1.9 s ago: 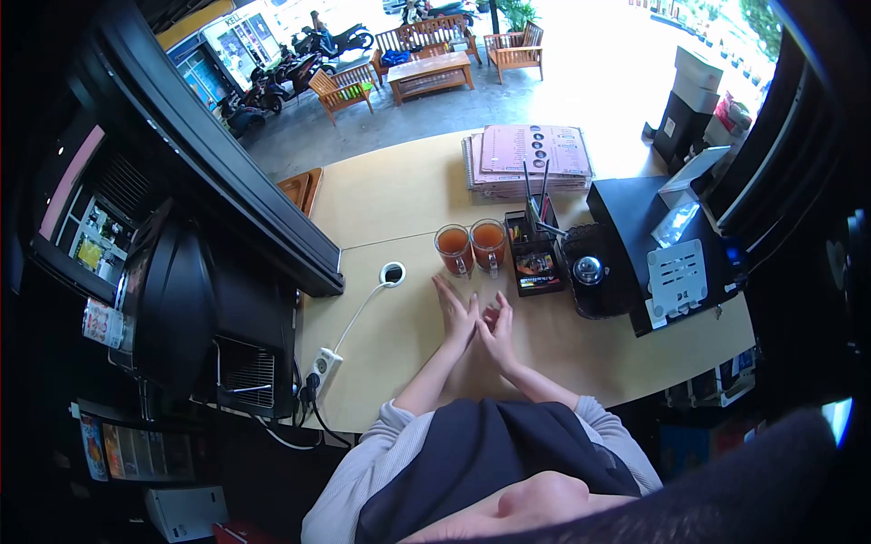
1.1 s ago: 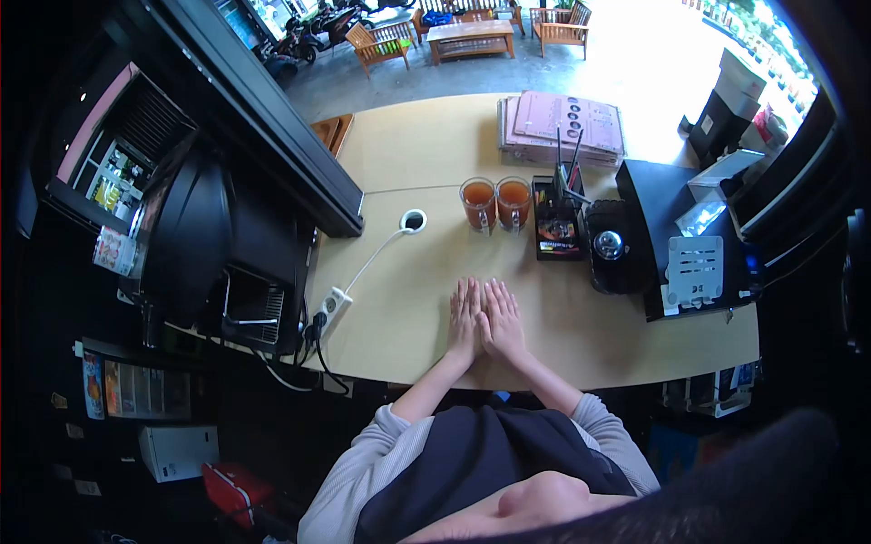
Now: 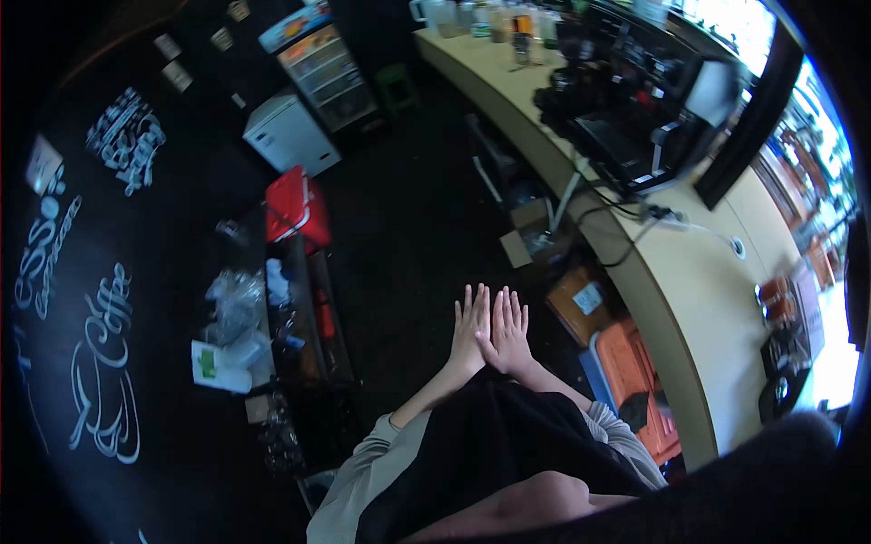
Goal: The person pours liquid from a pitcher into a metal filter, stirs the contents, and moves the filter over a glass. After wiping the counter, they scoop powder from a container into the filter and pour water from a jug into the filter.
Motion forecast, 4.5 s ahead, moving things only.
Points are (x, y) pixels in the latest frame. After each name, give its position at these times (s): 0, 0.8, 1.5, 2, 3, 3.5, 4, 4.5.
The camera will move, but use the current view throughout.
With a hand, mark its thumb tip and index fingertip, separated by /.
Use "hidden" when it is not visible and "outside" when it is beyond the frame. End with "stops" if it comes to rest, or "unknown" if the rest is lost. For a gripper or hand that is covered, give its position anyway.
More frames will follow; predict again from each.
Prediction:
left hand: (500, 321)/(486, 285) (395, 239)/(374, 220) (335, 209)/(314, 208) unknown
right hand: (475, 331)/(501, 290) (371, 249)/(379, 218) (319, 217)/(314, 204) (272, 201)/(270, 191) (230, 206)/(224, 204) (235, 220)/(234, 222) (231, 228)/(233, 224) (233, 234)/(240, 232)

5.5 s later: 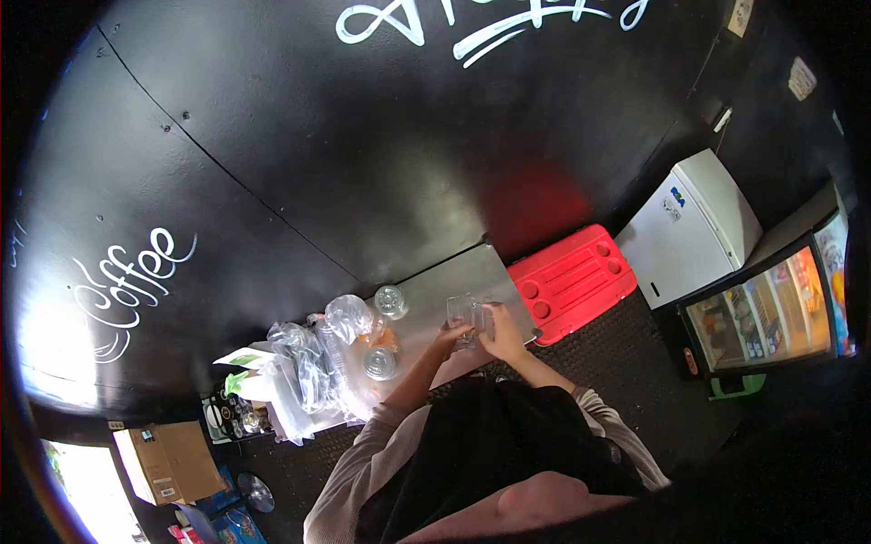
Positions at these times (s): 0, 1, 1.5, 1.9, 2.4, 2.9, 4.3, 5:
clear glass mug: (463, 317) (546, 344) (603, 491) outside outside outside outside outside
left hand: (472, 320)/(470, 317) (549, 364)/(556, 331) (586, 509)/(617, 490) outside outside outside outside unknown
right hand: (480, 327)/(484, 311) (539, 363)/(543, 373) (587, 506)/(580, 520) outside outside outside outside outside

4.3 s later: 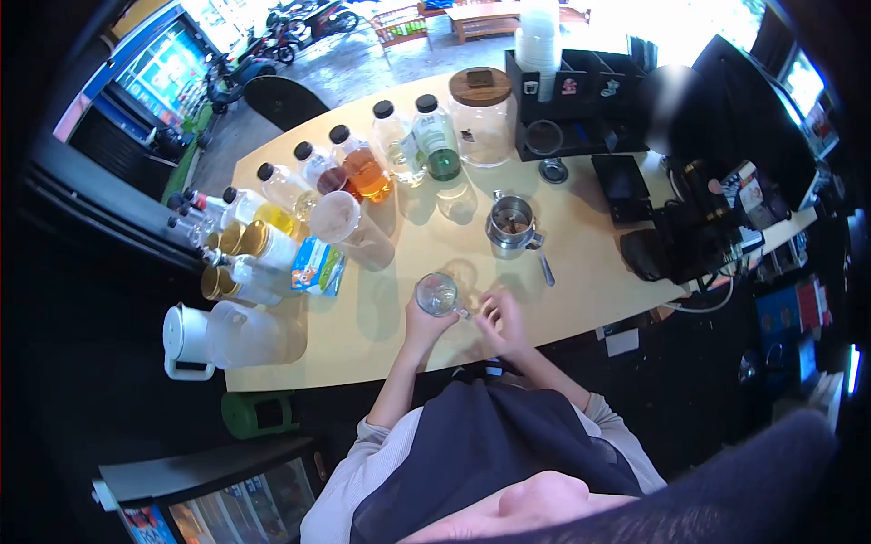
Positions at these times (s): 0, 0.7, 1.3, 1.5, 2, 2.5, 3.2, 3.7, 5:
clear glass mug: (437, 295) (436, 290) (436, 290) (436, 290) (436, 290) (436, 290) (437, 290) (389, 306) (381, 301)
dark folded cloth: (642, 253) (642, 253) (642, 253) (644, 254) (603, 311) (604, 309) (528, 310) (469, 264) (469, 325)
left hand: (459, 309)/(437, 277) (417, 297)/(385, 259) (603, 313)/(610, 285) (594, 318)/(602, 287) (566, 326)/(587, 297) (480, 327)/(489, 293) (459, 305)/(436, 271) (414, 314)/(388, 286) (406, 310)/(380, 280)
right hand: (477, 313)/(484, 300) (624, 285)/(638, 276) (629, 277)/(650, 259) (631, 277)/(645, 257) (573, 340)/(579, 330) (599, 304)/(601, 299) (510, 324)/(511, 297) (450, 283)/(456, 250) (458, 349)/(446, 316)

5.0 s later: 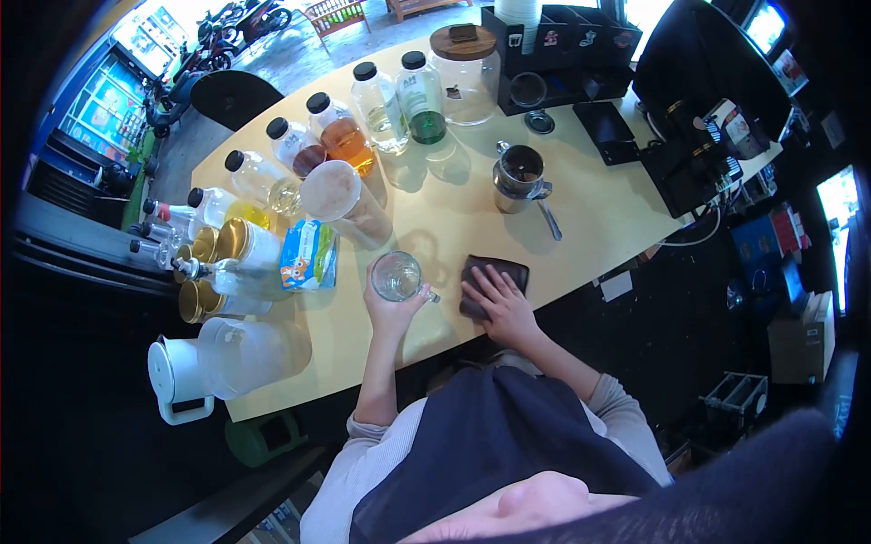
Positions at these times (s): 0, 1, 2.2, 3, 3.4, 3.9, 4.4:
clear glass mug: (396, 277) (433, 256) (464, 214) (468, 214) (472, 223) (474, 235) (478, 236)
dark folded cloth: (494, 286) (501, 277) (600, 203) (640, 183) (641, 192) stops
left hand: (427, 282)/(392, 254) (465, 266)/(434, 234) (499, 220)/(467, 193) (499, 225)/(471, 194) (499, 237)/(472, 205) (498, 249)/(472, 217) (503, 245)/(471, 219)
right hand: (485, 314)/(467, 281) (493, 305)/(478, 278) (583, 219)/(585, 191) (630, 182)/(642, 171) (580, 196)/(586, 173) (507, 190)/(536, 138) (507, 185)/(532, 131)

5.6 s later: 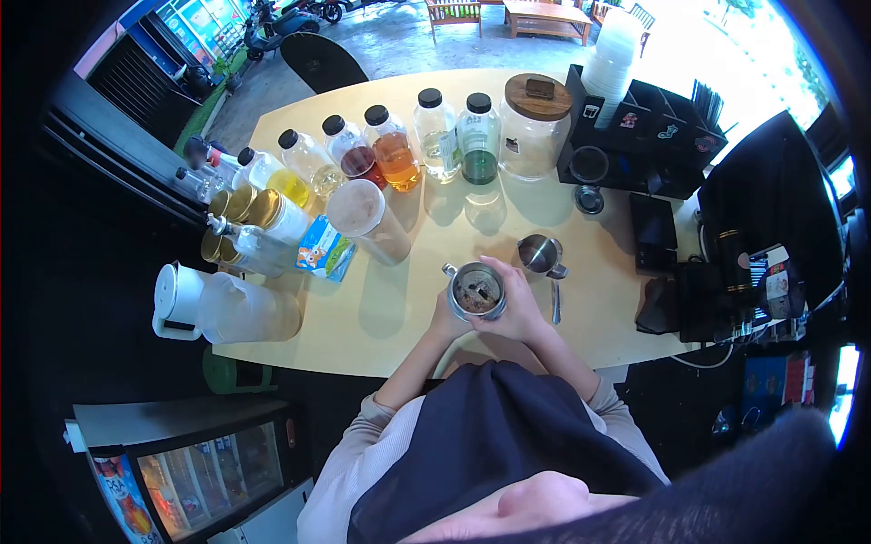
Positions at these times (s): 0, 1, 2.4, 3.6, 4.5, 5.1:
tall plastic powder container: (372, 226) (372, 226) (378, 229) (374, 276) (390, 342) (389, 346)
round translucent plastic lid: (355, 208) (355, 208) (357, 208) (361, 275) (362, 375) (353, 383)
left hand: (492, 303)/(481, 273) (493, 303)/(481, 272) (394, 279)/(353, 241) (389, 298)/(372, 262) (400, 375)/(393, 327) (400, 378)/(392, 326)
right hand: (474, 314)/(483, 254) (476, 317)/(484, 254) (360, 301)/(392, 250) (340, 305)/(386, 258) (360, 391)/(361, 346) (361, 401)/(334, 354)

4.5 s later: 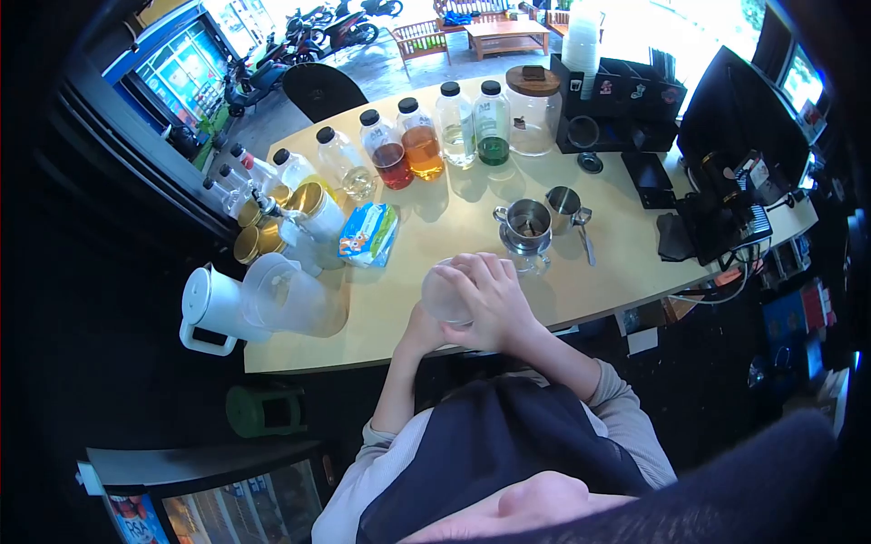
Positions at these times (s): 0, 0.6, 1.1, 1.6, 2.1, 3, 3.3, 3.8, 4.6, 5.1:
tall plastic powder container: (450, 299) (448, 303) (441, 304) (434, 314) (423, 337) (398, 319) (400, 322) (432, 313) stops
round translucent plastic lid: (450, 292) (446, 295) (439, 297) (429, 304) (416, 321) (449, 259) (457, 287) (461, 280) stops
white plastic spoon: hidden hidden hidden hidden hidden (418, 316) (418, 316) (448, 316) (440, 322) (463, 298)
left hand: (472, 319)/(457, 273) (473, 321)/(458, 269) (469, 322)/(459, 271) (453, 345)/(440, 289) (421, 378)/(430, 320) (413, 351)/(394, 294) (422, 334)/(393, 289) (445, 324)/(414, 282) unknown
right hand: (445, 323)/(445, 265) (449, 328)/(424, 269) (435, 335)/(420, 274) (444, 335)/(409, 282) (451, 355)/(403, 285) (448, 284)/(452, 232) (455, 306)/(462, 264) (451, 324)/(459, 309) (454, 314)/(462, 310) (498, 283)/(505, 283)

